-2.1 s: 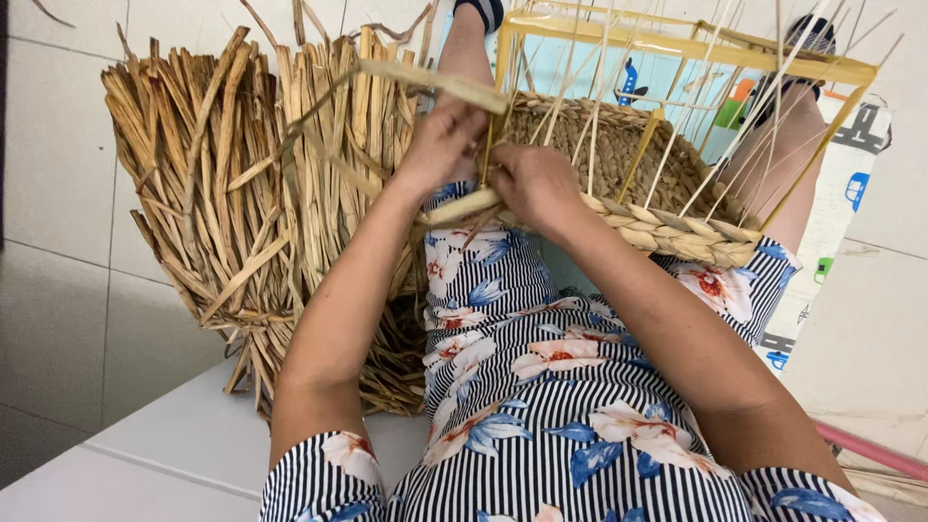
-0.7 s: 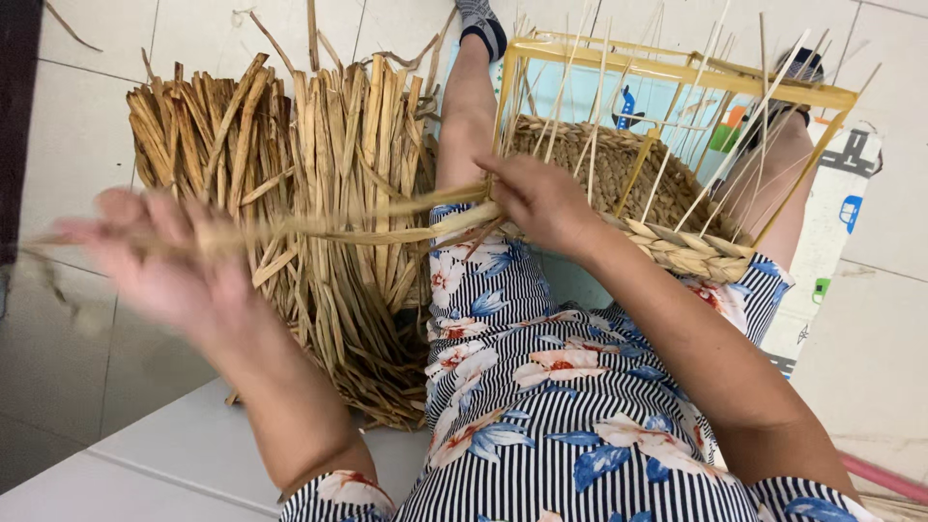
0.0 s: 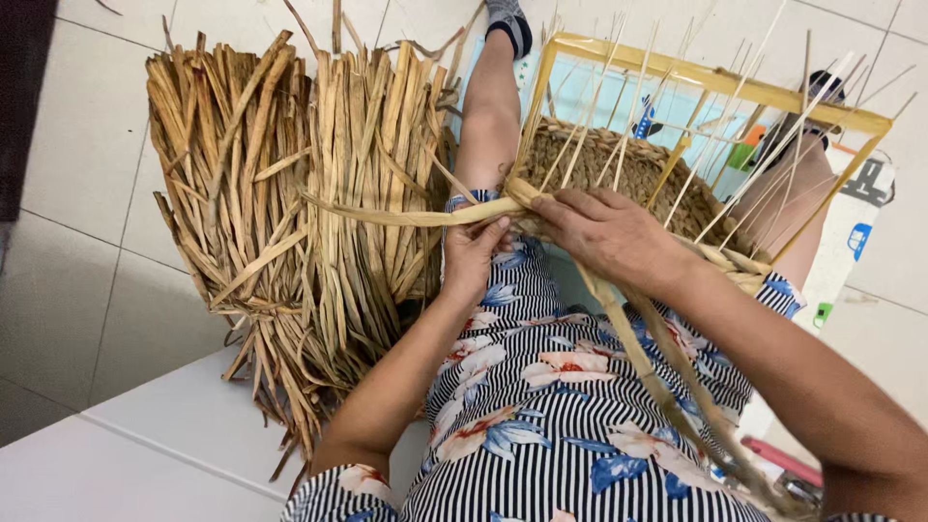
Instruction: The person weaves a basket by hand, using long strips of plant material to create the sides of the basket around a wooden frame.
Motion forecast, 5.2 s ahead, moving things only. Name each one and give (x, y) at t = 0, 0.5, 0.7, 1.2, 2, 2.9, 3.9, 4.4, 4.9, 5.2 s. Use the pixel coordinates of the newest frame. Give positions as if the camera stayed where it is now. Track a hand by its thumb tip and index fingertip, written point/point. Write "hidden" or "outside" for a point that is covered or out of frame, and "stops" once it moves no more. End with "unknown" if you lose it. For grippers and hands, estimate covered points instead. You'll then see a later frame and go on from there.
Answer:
woven basket with yellow frame: (670, 171) (673, 154) (677, 152) (671, 144) (679, 159) (682, 160) (677, 170) (686, 173) (681, 175) (678, 174)
long dried strip with dark tip: (645, 362) (674, 344) (682, 334) (658, 354) (662, 364) (652, 344) (630, 330) (761, 210) (631, 199) (751, 284)
flat tan dried strip: (406, 218) (394, 220) (393, 190) (407, 205) (406, 149) (537, 96) (573, 215) (593, 283) stops
left hand: (504, 216)/(499, 209) (507, 217)/(504, 204) (500, 209)/(493, 201) (499, 206)/(498, 181) (507, 186)/(505, 177) (514, 165)/(517, 170) (537, 190)/(541, 180) (547, 201)/(543, 192) (548, 192)/(550, 189) (545, 186)/(547, 188)
right hand: (577, 240)/(539, 212) (518, 204)/(510, 192) (516, 205)/(509, 191) (518, 196)/(532, 172) (550, 212)/(565, 208) (564, 167)/(541, 139) (638, 309)/(607, 258) (571, 200)/(560, 191) (676, 202)/(663, 181) (627, 229)/(638, 227)

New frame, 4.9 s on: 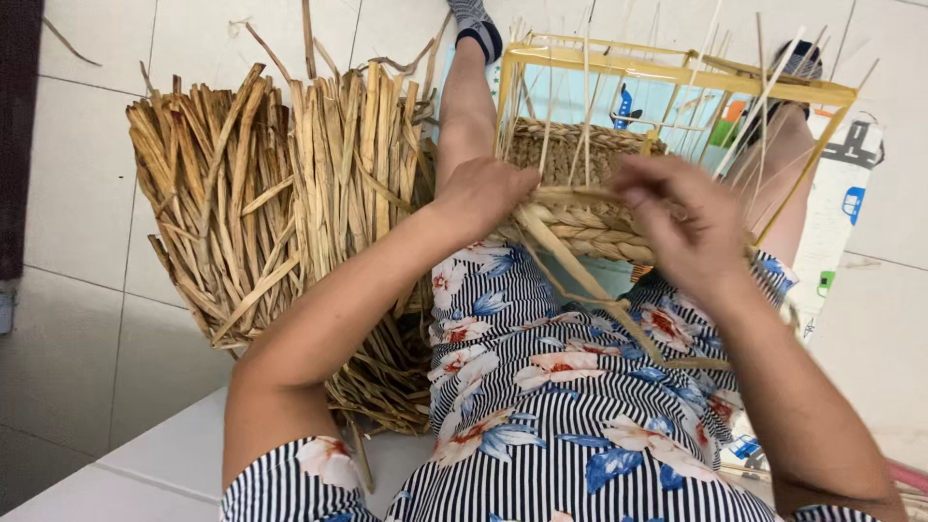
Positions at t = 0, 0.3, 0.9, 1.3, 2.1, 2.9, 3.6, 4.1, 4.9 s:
long dried strip with dark tip: (594, 193) (727, 264) (708, 239) (706, 258) (702, 302) (767, 306) (713, 221) (729, 238) hidden
flat tan dried strip: (580, 276) (574, 274) (552, 222) (746, 197) (700, 220) (754, 277) (612, 266) (598, 279) (587, 237)
left hand: (517, 194)/(520, 191) (514, 188)/(517, 190) (531, 190)/(534, 188) (537, 200)/(538, 197) (549, 197)/(551, 193) (554, 186)/(565, 172) (555, 219)/(549, 211) (558, 203)/(556, 202) (569, 203)/(576, 201)
right hand: (632, 193)/(618, 174) (597, 222)/(608, 219) (535, 242)/(547, 235) (598, 178)/(600, 173) (548, 247)/(542, 239) (597, 230)/(618, 227) (558, 202)/(566, 177) (623, 225)/(623, 188) (615, 263)/(624, 251)

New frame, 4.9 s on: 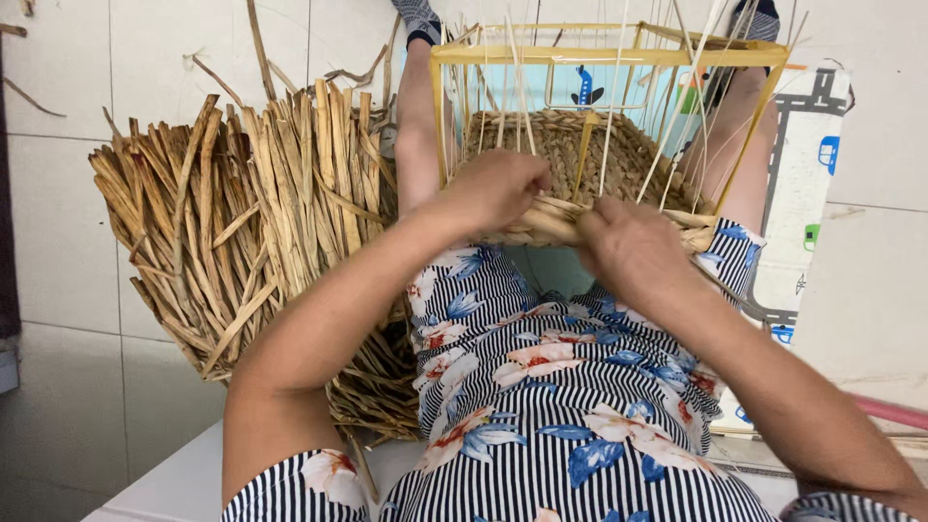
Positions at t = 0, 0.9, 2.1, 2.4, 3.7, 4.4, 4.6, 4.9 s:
long dried strip with dark tip: hidden hidden (730, 286) (750, 254) (624, 336) (621, 321) stops
flat tan dried strip: (554, 225) (715, 206) (571, 207) (715, 251) (572, 63) (630, 59) (592, 96) (667, 177)
left hand: (533, 192)/(540, 189) (538, 215)/(539, 200) (549, 191)/(551, 178) (565, 193)/(562, 189) (562, 200)/(558, 200) (560, 198)/(552, 192) (552, 207)/(553, 195) (554, 197)/(550, 191)
right hand: (585, 247)/(592, 234) (547, 201)/(535, 191) (582, 241)/(594, 229) (579, 215)/(579, 198) (595, 176)/(595, 137) (618, 195)/(644, 170) (641, 243)/(651, 233) (729, 220)/(742, 235)

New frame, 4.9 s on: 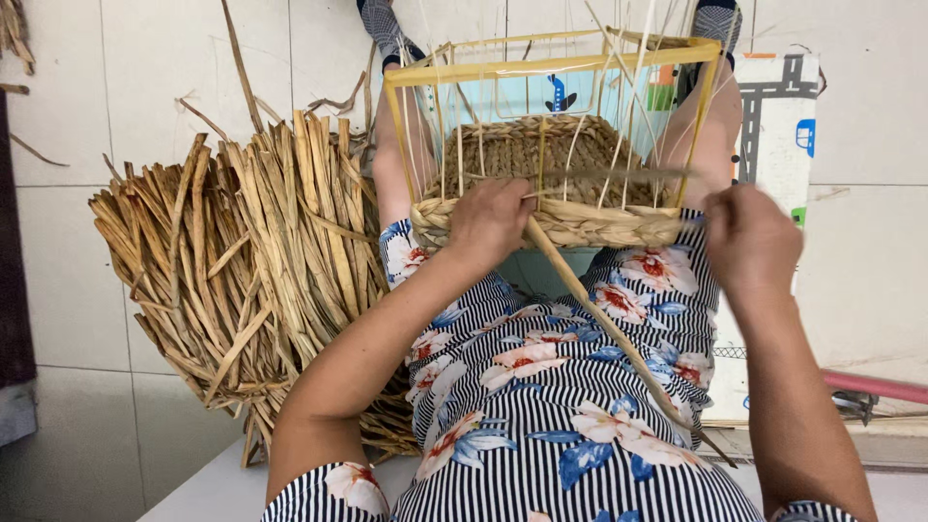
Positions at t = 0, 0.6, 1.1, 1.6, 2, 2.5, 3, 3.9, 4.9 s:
long dried strip with dark tip: (602, 319) (638, 322) (761, 116) (626, 162) (691, 126) (731, 140) (648, 102) hidden (690, 175)
flat tan dried strip: (638, 174) (698, 208) (729, 221) (710, 236) (710, 243) (710, 252) (718, 248) (719, 247) (672, 289)
left hand: (531, 202)/(527, 197) (559, 202)/(574, 188) (566, 202)/(558, 202) (555, 194)/(559, 196) (568, 214)/(561, 208) (557, 208)/(556, 212) (571, 212)/(567, 214) (574, 193)/(575, 157) (576, 204)/(573, 208)
right hand: (708, 210)/(722, 223) (700, 219)/(677, 235) (597, 204)/(592, 184) (584, 205)/(572, 212) (669, 200)/(717, 145) (585, 227)/(590, 215) (573, 240)/(563, 219) (592, 228)/(602, 214) (672, 190)/(641, 218)

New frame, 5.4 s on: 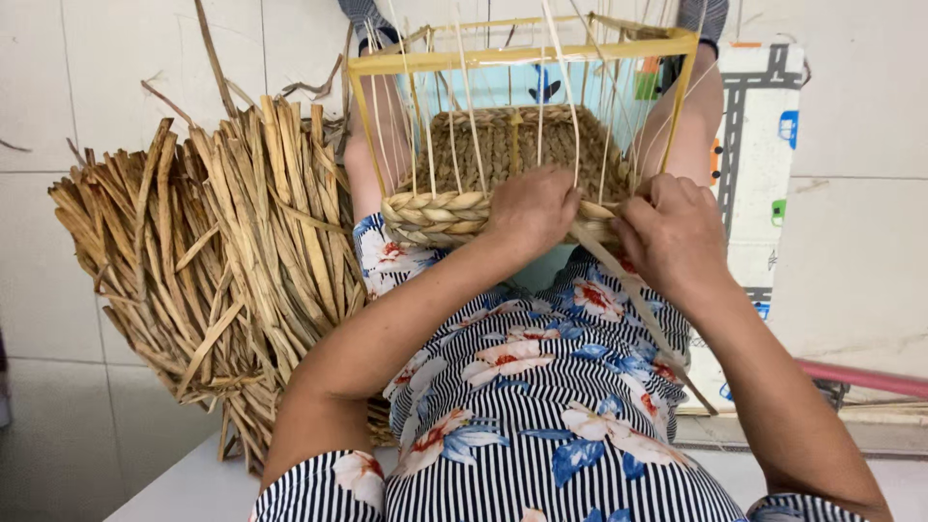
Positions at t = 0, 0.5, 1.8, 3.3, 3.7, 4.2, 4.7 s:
woven basket with yellow frame: (519, 136) (508, 130) (488, 131) (524, 130) (524, 130) (524, 130) (514, 134)
long dried strip with dark tip: (609, 212) hidden (639, 245) (651, 253) (651, 253) (651, 253) hidden
flat tan dried strip: (635, 297) (788, 247) (628, 196) (700, 237) (700, 237) (700, 237) (730, 231)
wide golden dried strip: hidden hidden hidden (301, 256) (469, 212) (667, 240) (798, 248)
left hand: (575, 192)/(560, 205) (591, 210)/(592, 197) (605, 189)/(605, 176) (370, 251)/(372, 239) (327, 213)/(331, 209) (521, 214)/(513, 212) (603, 189)/(598, 175)
right hand: (617, 217)/(627, 204) (619, 212)/(635, 201) (662, 203)/(667, 203) (485, 290)/(473, 242) (624, 234)/(613, 229) (704, 250)/(724, 197) (647, 218)/(650, 205)

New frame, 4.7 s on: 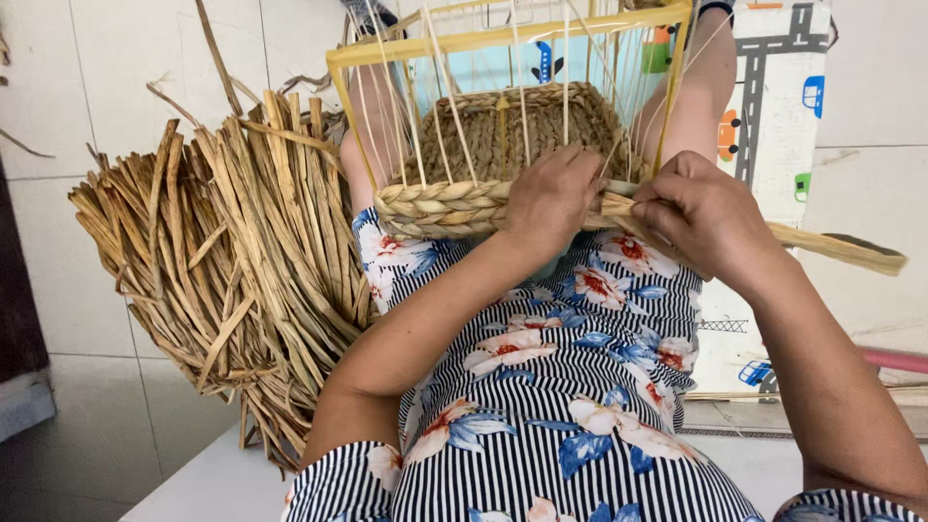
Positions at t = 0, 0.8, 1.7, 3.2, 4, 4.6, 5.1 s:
flat tan dried strip: (724, 226) (771, 216) (810, 284) (674, 186) hidden hidden (689, 217)
wide golden dried strip: (805, 241) (790, 241) (646, 195) (672, 221) (817, 290) (780, 105) (630, 43)
left hand: (599, 184)/(594, 169) (612, 182)/(631, 153) (622, 173)/(620, 166) (635, 204)/(632, 179) (627, 188)/(627, 182) (634, 180)/(635, 170) (626, 177)/(623, 182)
right hand: (644, 213)/(647, 199) (626, 238)/(652, 229) (640, 227)/(649, 196) (686, 184)/(694, 183) (661, 217)/(662, 208) (651, 196)/(655, 185) (648, 101)/(662, 82)

